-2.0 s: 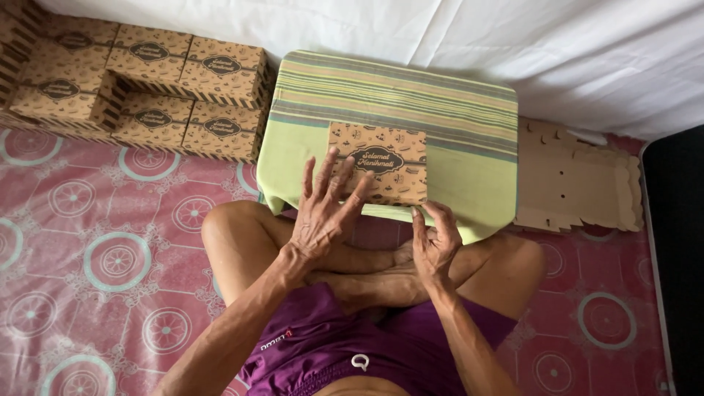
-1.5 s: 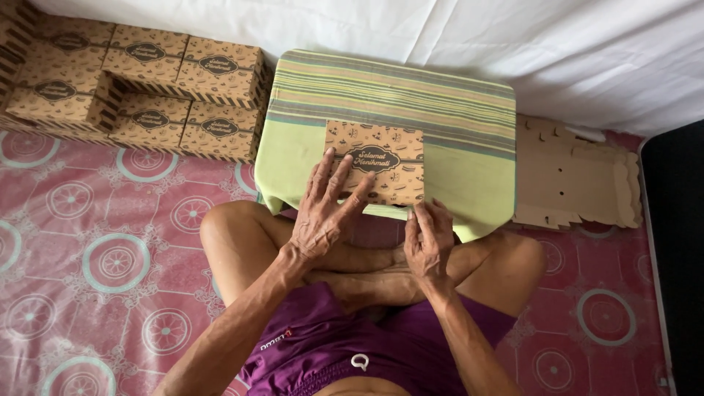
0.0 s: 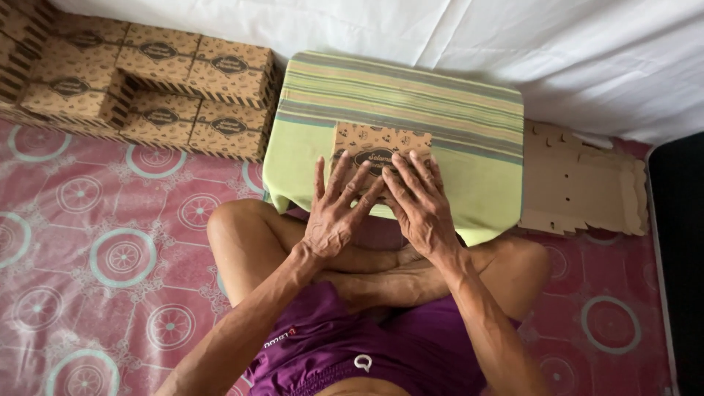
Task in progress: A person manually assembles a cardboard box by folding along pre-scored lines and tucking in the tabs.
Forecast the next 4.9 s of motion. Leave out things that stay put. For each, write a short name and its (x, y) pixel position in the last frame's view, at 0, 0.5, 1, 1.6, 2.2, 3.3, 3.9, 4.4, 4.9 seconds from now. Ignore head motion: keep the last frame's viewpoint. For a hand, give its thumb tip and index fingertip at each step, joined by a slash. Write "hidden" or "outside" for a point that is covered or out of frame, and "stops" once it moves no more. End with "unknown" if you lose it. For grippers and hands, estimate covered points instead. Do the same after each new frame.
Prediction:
left hand: (369, 199)/(385, 180) (336, 193)/(357, 177) (398, 211)/(413, 195) (329, 195)/(342, 182) (331, 167)/(325, 182) (344, 111)/(335, 130) (333, 162)/(325, 183) (382, 180)/(371, 131) (401, 202)/(406, 142)
right hand: (383, 196)/(380, 170) (424, 200)/(411, 185) (420, 202)/(415, 192) (420, 200)/(413, 189) (413, 195)/(414, 180) (374, 144)/(396, 121) (374, 144)/(398, 119) (388, 142)/(400, 117) (431, 142)/(431, 136)

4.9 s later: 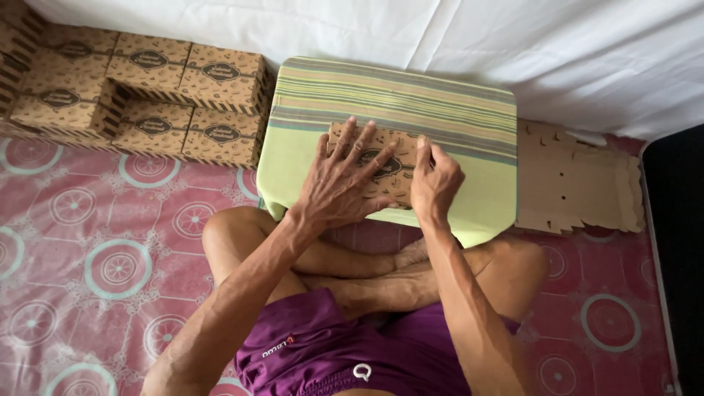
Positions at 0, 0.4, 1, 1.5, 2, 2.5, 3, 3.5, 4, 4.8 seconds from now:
left hand: (394, 203)/(397, 142) (394, 204)/(396, 144) (394, 204)/(395, 142) (391, 170)/(387, 131) (427, 132)/(419, 137) (362, 128)/(359, 131) (321, 126)/(321, 124) (400, 206)/(419, 199) (358, 197)/(369, 195) (361, 200)/(349, 151)
right hand: (422, 142)/(422, 136) (424, 174)/(420, 182) (434, 184)/(434, 192) (420, 141)/(416, 121) (428, 142)/(420, 139) (425, 143)/(419, 132) (425, 142)/(418, 131) (423, 140)/(418, 129) (424, 139)/(419, 129) (394, 163)/(406, 130)

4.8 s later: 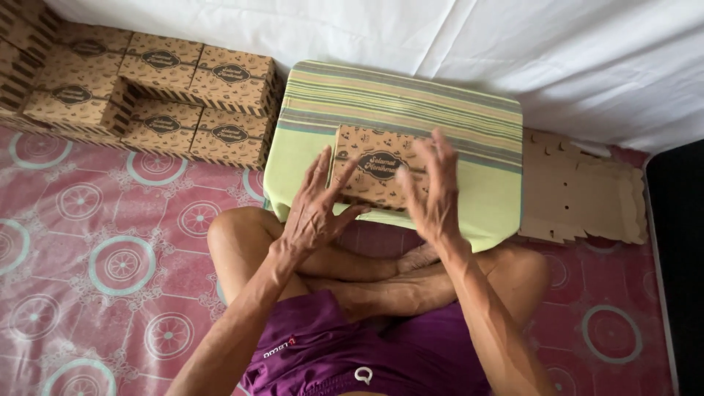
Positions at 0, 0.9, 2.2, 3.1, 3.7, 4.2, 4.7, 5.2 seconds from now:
printed brown cardboard box: (382, 167) (395, 151) (396, 148) (394, 153) (394, 149) (393, 150) stops
left hand: (367, 204)/(358, 155) (366, 186)/(369, 153) (356, 170)/(371, 161) (378, 180)/(392, 170) (358, 159)/(359, 153) (355, 146)/(355, 144) (361, 101)/(362, 109) (347, 160)/(346, 157)
right hand: (402, 168)/(414, 136) (403, 189)/(405, 161) (427, 184)/(413, 173) (408, 184)/(399, 178) (438, 161)/(445, 149) (415, 132)/(433, 111) stops

